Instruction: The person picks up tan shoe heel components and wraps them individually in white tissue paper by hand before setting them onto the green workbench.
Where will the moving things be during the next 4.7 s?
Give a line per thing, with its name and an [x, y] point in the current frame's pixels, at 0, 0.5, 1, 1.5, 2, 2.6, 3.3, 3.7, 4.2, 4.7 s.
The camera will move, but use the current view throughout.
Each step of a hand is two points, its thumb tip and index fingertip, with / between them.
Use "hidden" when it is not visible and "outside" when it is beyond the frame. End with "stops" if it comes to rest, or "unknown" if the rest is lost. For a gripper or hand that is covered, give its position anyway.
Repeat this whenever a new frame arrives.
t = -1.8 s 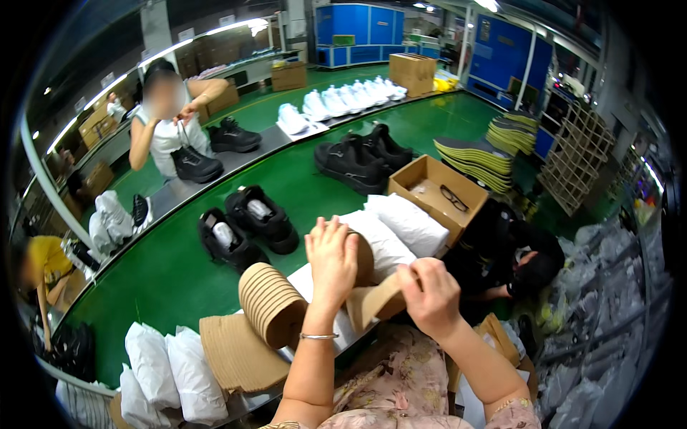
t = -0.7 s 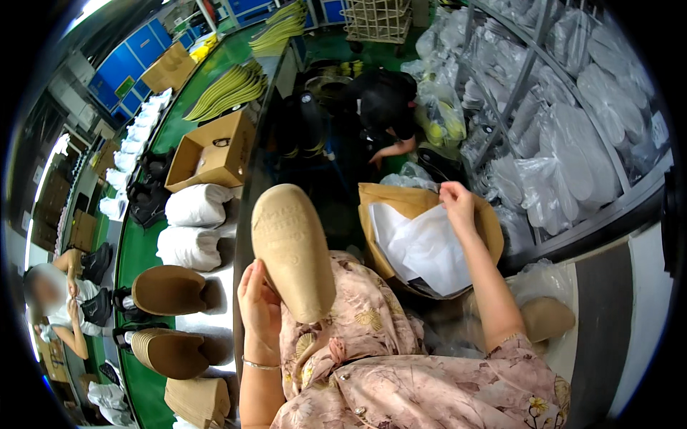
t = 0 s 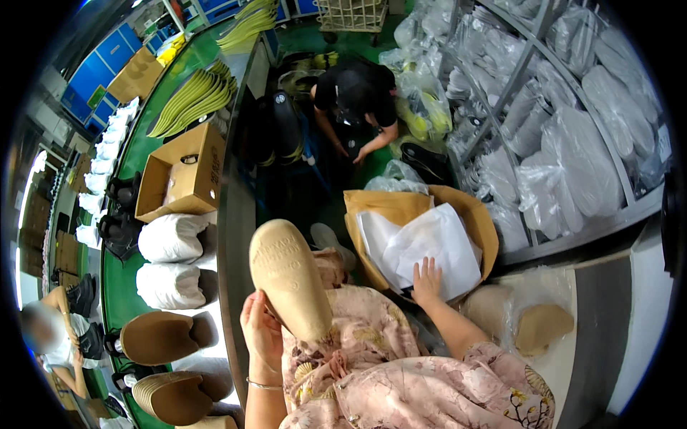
tan molded shoe insert: [290, 279] [304, 274] [274, 265] [227, 259] hidden hidden hidden hidden hidden hidden
white tissue paper sheet: [436, 249] [418, 251] [305, 274] [260, 276] [272, 300] [289, 300] [282, 295] [277, 296] [274, 302] [242, 307]
left hand: [257, 291]/[265, 292] [278, 282]/[281, 283] [276, 284]/[269, 271] [253, 294]/[253, 291] [242, 301]/[251, 305] [255, 306]/[268, 307] [260, 297]/[264, 302] [265, 294]/[272, 293] [269, 297]/[262, 294] [252, 315]/[257, 288]
right hand: [415, 287]/[418, 267] [424, 265]/[424, 264] [332, 287]/[318, 276] [266, 312]/[269, 310] [261, 292]/[243, 253] [271, 302]/[251, 257] [279, 290]/[291, 232] [276, 275]/[284, 242] [304, 235]/[292, 245] [279, 244]/[280, 244]

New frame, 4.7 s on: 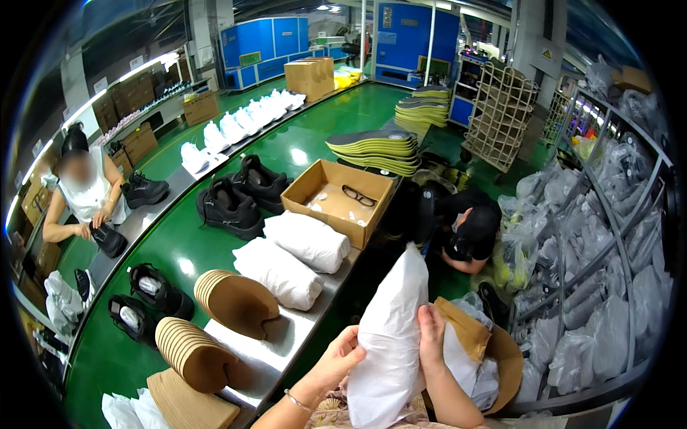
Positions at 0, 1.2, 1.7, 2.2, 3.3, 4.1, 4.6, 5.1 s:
white tissue paper sheet: [389, 338] [374, 340] [381, 350] [373, 321] [374, 303] stops
left hand: [368, 347]/[370, 329] [341, 361]/[380, 342] [377, 371]/[387, 341] [376, 328]/[377, 312] [351, 304]/[382, 292] [353, 301]/[393, 292] [347, 298]/[382, 294] [352, 303]/[383, 293]
right hand: [425, 309]/[413, 309] [421, 336]/[403, 328] [406, 322]/[388, 312] [401, 367]/[422, 304] [408, 328]/[412, 325] [392, 322]/[392, 313] [374, 349]/[374, 331] [400, 328]/[400, 316]

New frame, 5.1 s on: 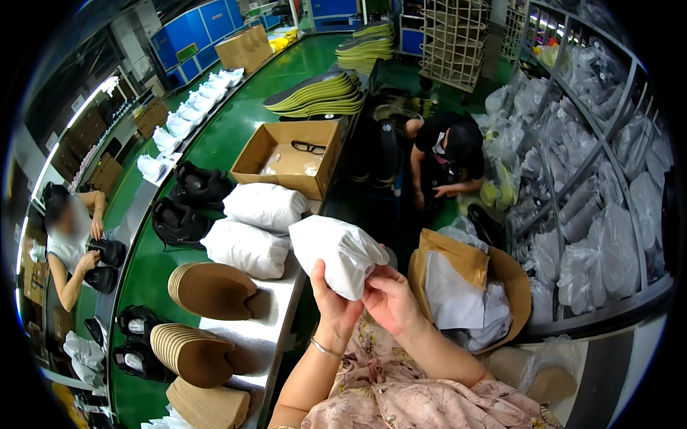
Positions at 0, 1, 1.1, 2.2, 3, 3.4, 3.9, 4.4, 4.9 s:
white tissue paper sheet: [337, 254] [326, 254] [326, 255] [327, 254] [348, 298] [282, 247] [249, 238] [245, 242] [245, 242]
left hand: [314, 259]/[348, 240] [304, 267]/[352, 245] [305, 268]/[353, 245] [335, 284]/[349, 261] [300, 269]/[315, 264] [254, 284]/[271, 274] [240, 310]/[226, 304] [231, 339]/[210, 334] [186, 341]/[175, 330]
right hand: [373, 274]/[369, 261] [390, 285]/[350, 280] [390, 282]/[350, 278] [358, 303]/[390, 261] [393, 330]/[408, 276] [315, 268]/[331, 221] [269, 262]/[283, 221] [287, 253]/[298, 216] [203, 344]/[193, 343]

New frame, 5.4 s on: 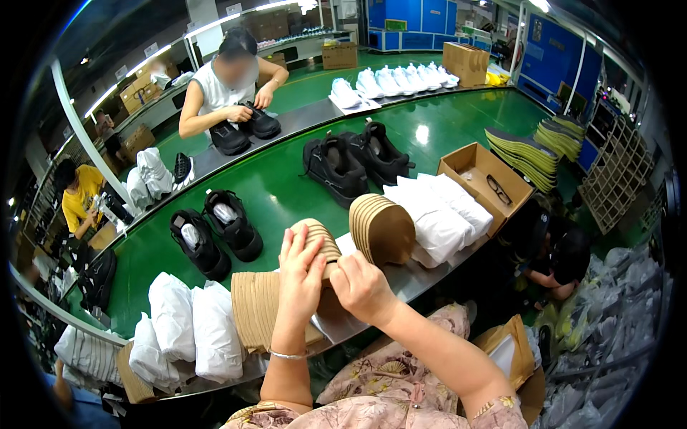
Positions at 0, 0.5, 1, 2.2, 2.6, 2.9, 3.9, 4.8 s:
tan molded shoe insert: [332, 287] [416, 295] [473, 351] [465, 334] [464, 333] [462, 326] hidden hidden
white tissue paper sheet: hidden hidden [536, 368] [478, 387] [501, 366] [486, 332] [451, 343] [482, 319]
left hand: [321, 257]/[320, 239] [316, 249]/[305, 229] [449, 311]/[458, 328] [451, 312]/[453, 322] [450, 322]/[451, 326] [451, 324]/[452, 326] [456, 329]/[464, 322] [459, 316]/[461, 311]
right hand: [338, 279]/[340, 277] [463, 282]/[462, 271] [488, 316]/[497, 308] [483, 355]/[479, 361] [492, 358]/[487, 360] [466, 365]/[462, 367] [451, 348]/[485, 304] [462, 323]/[507, 297]

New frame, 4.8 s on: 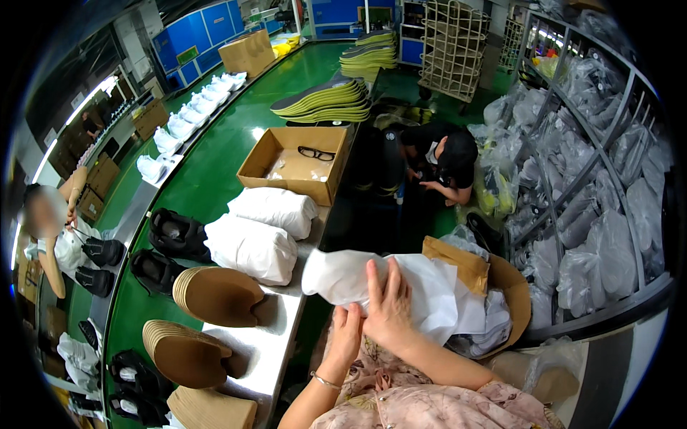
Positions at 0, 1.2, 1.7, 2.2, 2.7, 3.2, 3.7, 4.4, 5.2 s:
white tissue paper sheet: [376, 287] [366, 297] [361, 286] [363, 269] [347, 266] [346, 265] [339, 257] [342, 251] [325, 256]
left hand: [351, 303]/[354, 292] [334, 313]/[368, 290] [339, 281]/[367, 273] [346, 267]/[372, 259] [318, 271]/[364, 253] [307, 273]/[375, 252] [301, 279]/[364, 247] [339, 315]/[376, 256] [331, 294]/[353, 258]
right hand: [358, 306]/[376, 259] [392, 277]/[380, 275] [409, 323]/[409, 264] [419, 311]/[426, 275] [394, 302]/[401, 293] [380, 296]/[378, 301] [383, 291]/[382, 290] [416, 276]/[385, 264] [412, 292]/[406, 256]

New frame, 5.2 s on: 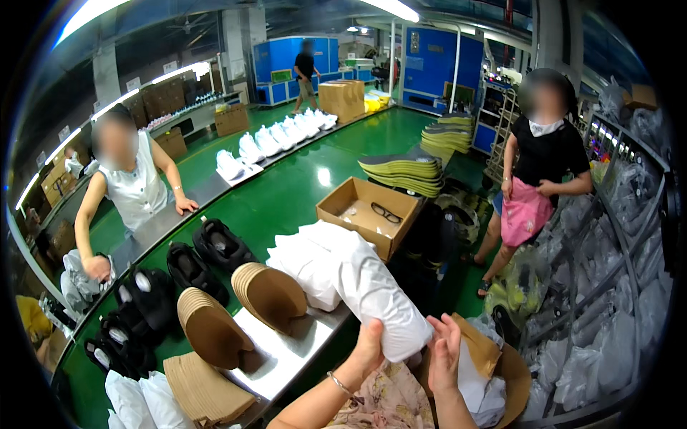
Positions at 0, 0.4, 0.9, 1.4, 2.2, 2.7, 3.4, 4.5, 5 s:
white tissue paper sheet: [378, 295] [398, 299] [403, 325] [412, 312] [340, 241] [340, 241] [342, 244] [338, 240] [338, 240]
left hand: [376, 323]/[397, 305] [393, 328]/[408, 307] [362, 295]/[368, 295] [365, 268]/[379, 276] [352, 272]/[326, 258] [353, 273]/[327, 260] [354, 274]/[329, 260] [245, 282]/[243, 267] [254, 278]/[257, 270]
right hand: [440, 340]/[441, 315] [399, 346]/[439, 321] [426, 356]/[447, 333] [427, 340]/[451, 312] [347, 254]/[370, 232] [350, 259]/[373, 235] [351, 268]/[376, 245] [289, 287]/[279, 279] [262, 279]/[261, 276]

